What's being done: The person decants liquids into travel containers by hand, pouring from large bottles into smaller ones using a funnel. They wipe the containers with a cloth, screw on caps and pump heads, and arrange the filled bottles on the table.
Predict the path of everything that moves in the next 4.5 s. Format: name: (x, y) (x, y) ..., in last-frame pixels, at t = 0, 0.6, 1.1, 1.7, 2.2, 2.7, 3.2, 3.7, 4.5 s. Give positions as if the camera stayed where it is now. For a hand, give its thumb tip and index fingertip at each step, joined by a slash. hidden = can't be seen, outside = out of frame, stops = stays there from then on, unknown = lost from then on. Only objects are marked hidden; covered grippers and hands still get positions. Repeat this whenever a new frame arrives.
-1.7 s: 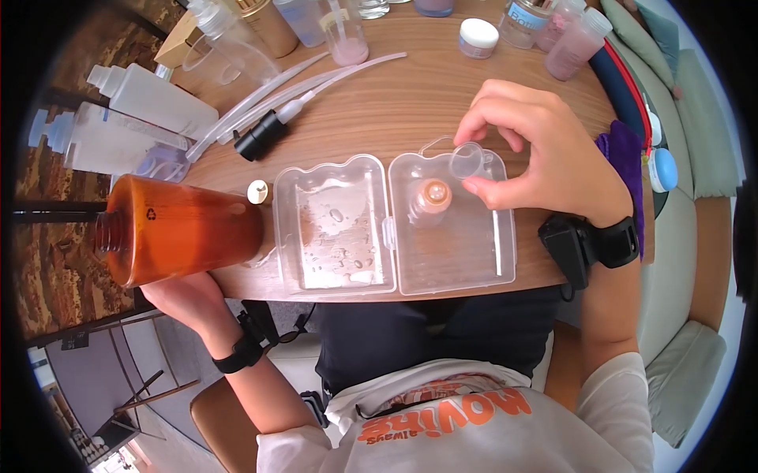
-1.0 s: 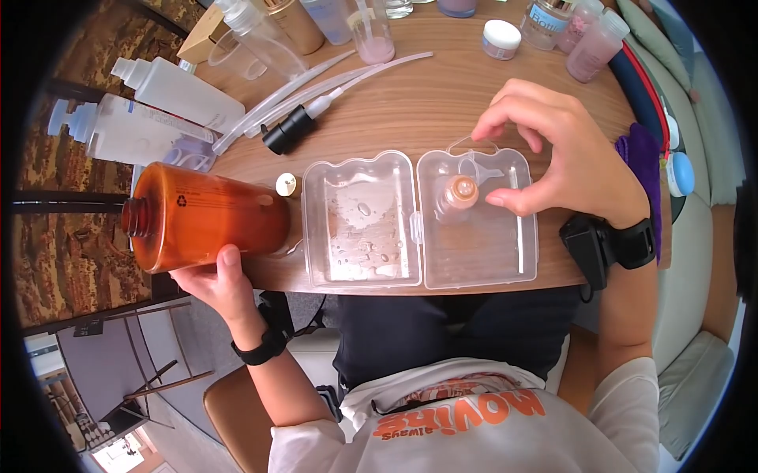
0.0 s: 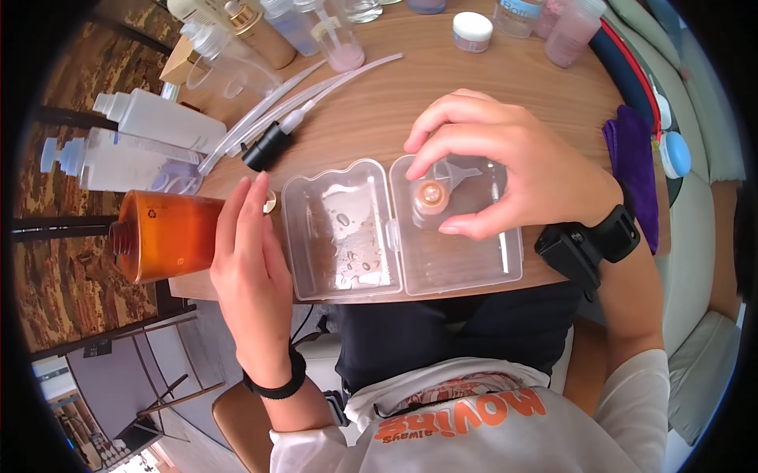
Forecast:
small frosted pink bottle: (430, 201) (433, 203) (437, 203) (435, 203) (442, 203) (443, 202) (438, 200) (438, 199) (445, 222)
gold screw cap: (269, 201) (309, 228) (349, 254) (337, 206) (420, 201) (424, 202) (409, 198) (412, 198) (426, 222)
left hand: (259, 215)/(267, 180) (270, 212)/(272, 181) (347, 269)/(348, 217) (345, 226)/(328, 187) (420, 210)/(424, 177) (429, 210)/(438, 177) (419, 216)/(365, 160) (429, 220)/(364, 137) (434, 253)/(357, 196)
right hand: (456, 216)/(427, 177) (449, 215)/(441, 180) (449, 208)/(451, 181) (449, 209)/(447, 181) (451, 209)/(442, 178) (451, 209)/(435, 173) (450, 214)/(440, 178) (448, 213)/(438, 177) (461, 240)/(442, 200)

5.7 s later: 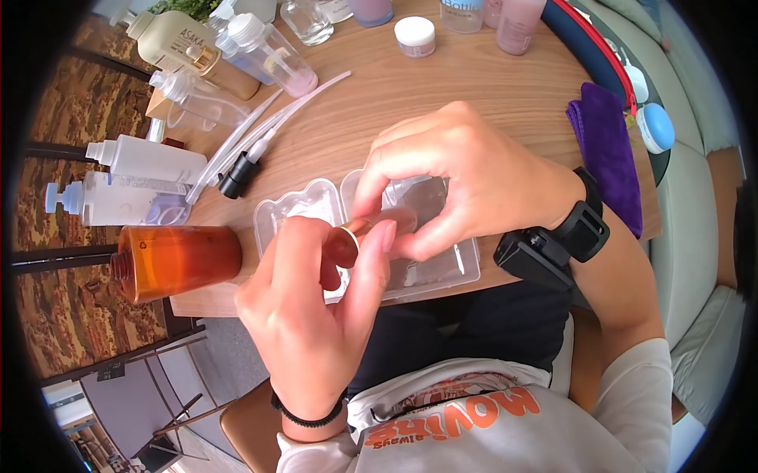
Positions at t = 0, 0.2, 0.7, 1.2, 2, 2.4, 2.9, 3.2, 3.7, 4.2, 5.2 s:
small frosted pink bottle: (393, 221) (389, 216) (380, 213) (384, 219) (409, 282) (398, 297) hidden hidden hidden hidden (612, 261)
gold screw cap: (347, 242) (339, 238) (329, 231) (316, 238) (373, 279) (384, 294) (605, 221) (663, 194) (656, 215) (648, 237) (627, 237)
purple cloth: (606, 147) (606, 147) (606, 147) (606, 147) (606, 147) (606, 147) (606, 147) (606, 147) (606, 147) (618, 193) (589, 209)
left hand: (381, 228)/(339, 251) (364, 216)/(327, 249) (347, 189)/(319, 240) (336, 185)/(310, 258) (401, 269)/(355, 288) (419, 289)/(366, 311) (661, 218)/(653, 208) (658, 205)/(646, 191) (639, 224)/(659, 191) (625, 258)/(643, 208) (604, 277)/(606, 257)
right hand: (393, 241)/(380, 210) (393, 236)/(362, 207) (377, 235)/(373, 202) (387, 239)/(373, 216) (421, 219)/(339, 193) (584, 251)/(592, 179) (612, 247)/(671, 185) (620, 245)/(676, 187) (637, 235)/(653, 205) (648, 236)/(652, 204) (623, 261)/(638, 209)

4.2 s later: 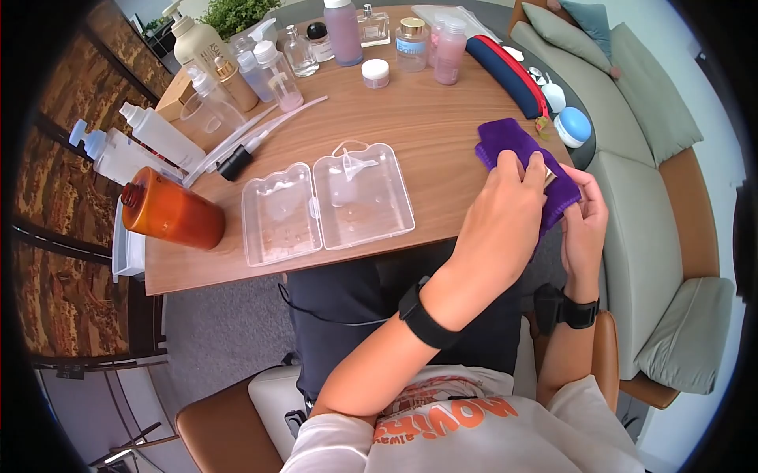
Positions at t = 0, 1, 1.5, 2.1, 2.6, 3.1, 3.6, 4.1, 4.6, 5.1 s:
small frosted pink bottle: hidden (497, 167) (483, 152) (425, 162) (499, 174) (511, 167) (503, 157) (324, 65) stops
gold screw cap: (547, 176) (500, 147) (484, 122) (422, 116) (511, 155) (525, 153) (507, 129) (321, 44) (325, 52) (321, 51)
purple cloth: (529, 168) (499, 174) (508, 166) (495, 159) (495, 184) stops
left hand: (533, 198)/(535, 155) (497, 184)/(485, 159) (478, 179)/(469, 144) (438, 165)/(403, 131) (501, 182)/(491, 150) (502, 197)/(491, 157) (508, 324)/(508, 296) (412, 317)/(419, 299) stops
right hand: (559, 189)/(557, 165) (524, 189)/(528, 154) (531, 175)/(531, 154) (523, 142)/(530, 121) (514, 197)/(520, 139) (510, 171)/(516, 133) (504, 157)/(502, 124) (315, 66)/(320, 36) (318, 74)/(323, 46) (382, 120)/(366, 101)

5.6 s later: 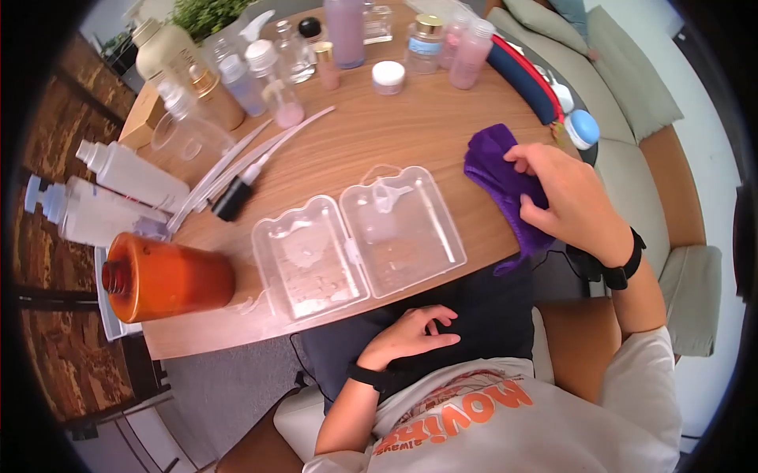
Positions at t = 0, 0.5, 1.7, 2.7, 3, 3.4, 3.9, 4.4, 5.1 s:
large amber bottle: (168, 279) (168, 279) (173, 341) (256, 291) (160, 422) (165, 426) (153, 402) (152, 393) (153, 395)
purple cloth: (507, 187) (503, 184) (515, 187) (530, 217) (365, 262) (201, 299) (245, 292) (226, 284) (246, 290)
left hand: (457, 341)/(456, 318) (445, 409)/(443, 365) (200, 352)/(122, 311) (373, 313)/(229, 251) (162, 422)/(125, 413) (165, 426)/(133, 419) (155, 401)/(121, 392) (154, 389)/(118, 381) (159, 391)/(119, 383)
right hand: (528, 195)/(519, 157) (519, 215)/(513, 181) (538, 186)/(545, 157) (564, 240)/(561, 216) (362, 394)/(296, 289) (190, 307)/(163, 292) (248, 347)/(214, 314) (233, 327)/(196, 290) (260, 351)/(238, 326)

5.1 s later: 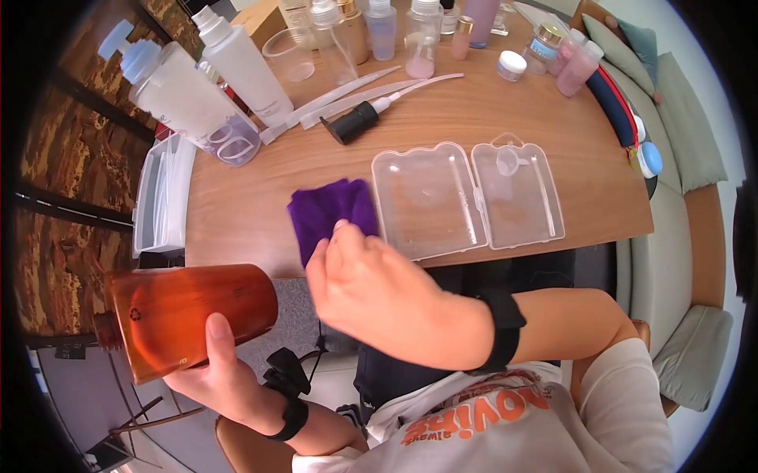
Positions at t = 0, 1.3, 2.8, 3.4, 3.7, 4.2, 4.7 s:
large amber bottle: (189, 317) (274, 190) (267, 184) stops
purple cloth: (334, 222) (613, 178) (677, 162) (611, 170) (600, 172) (602, 175) (608, 184)
left hand: (209, 309)/(145, 292) (308, 180)/(234, 164) (212, 247)/(205, 191) (212, 227)/(206, 193) (216, 230)/(206, 194) (225, 228)/(210, 196) (238, 230)/(212, 193)
right hand: (355, 283)/(340, 248) (623, 191)/(631, 171) (723, 190)/(690, 105) (648, 179)/(621, 137) (620, 201)/(602, 165) (634, 224)/(615, 202) (623, 241)/(616, 174)

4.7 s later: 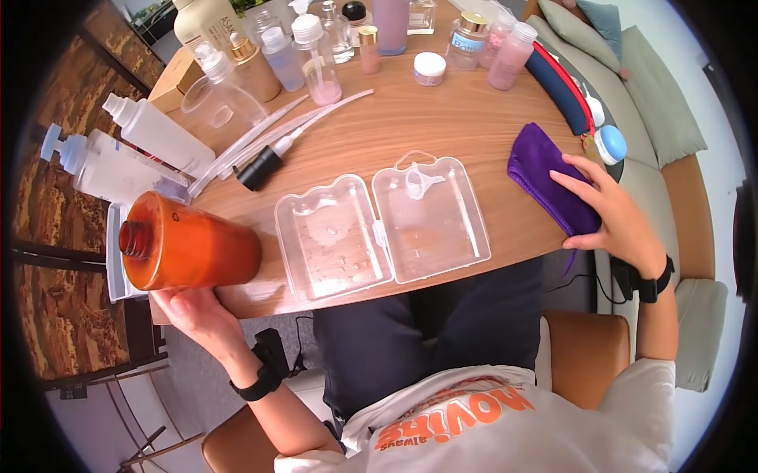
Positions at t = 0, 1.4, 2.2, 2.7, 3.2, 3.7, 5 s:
large amber bottle: (189, 246) (188, 206) stops
purple cloth: (554, 183) (543, 172) stops
left hand: (163, 295)/(152, 255) (250, 227)/(183, 223) (240, 223)/(197, 224) (241, 227)/(179, 228) (238, 235)/(165, 239) (245, 239)/(163, 238) (249, 248)/(154, 247)
right hand: (574, 248)/(557, 175) (541, 363)/(511, 349) (511, 300)/(503, 274) (568, 344)/(536, 296) unknown

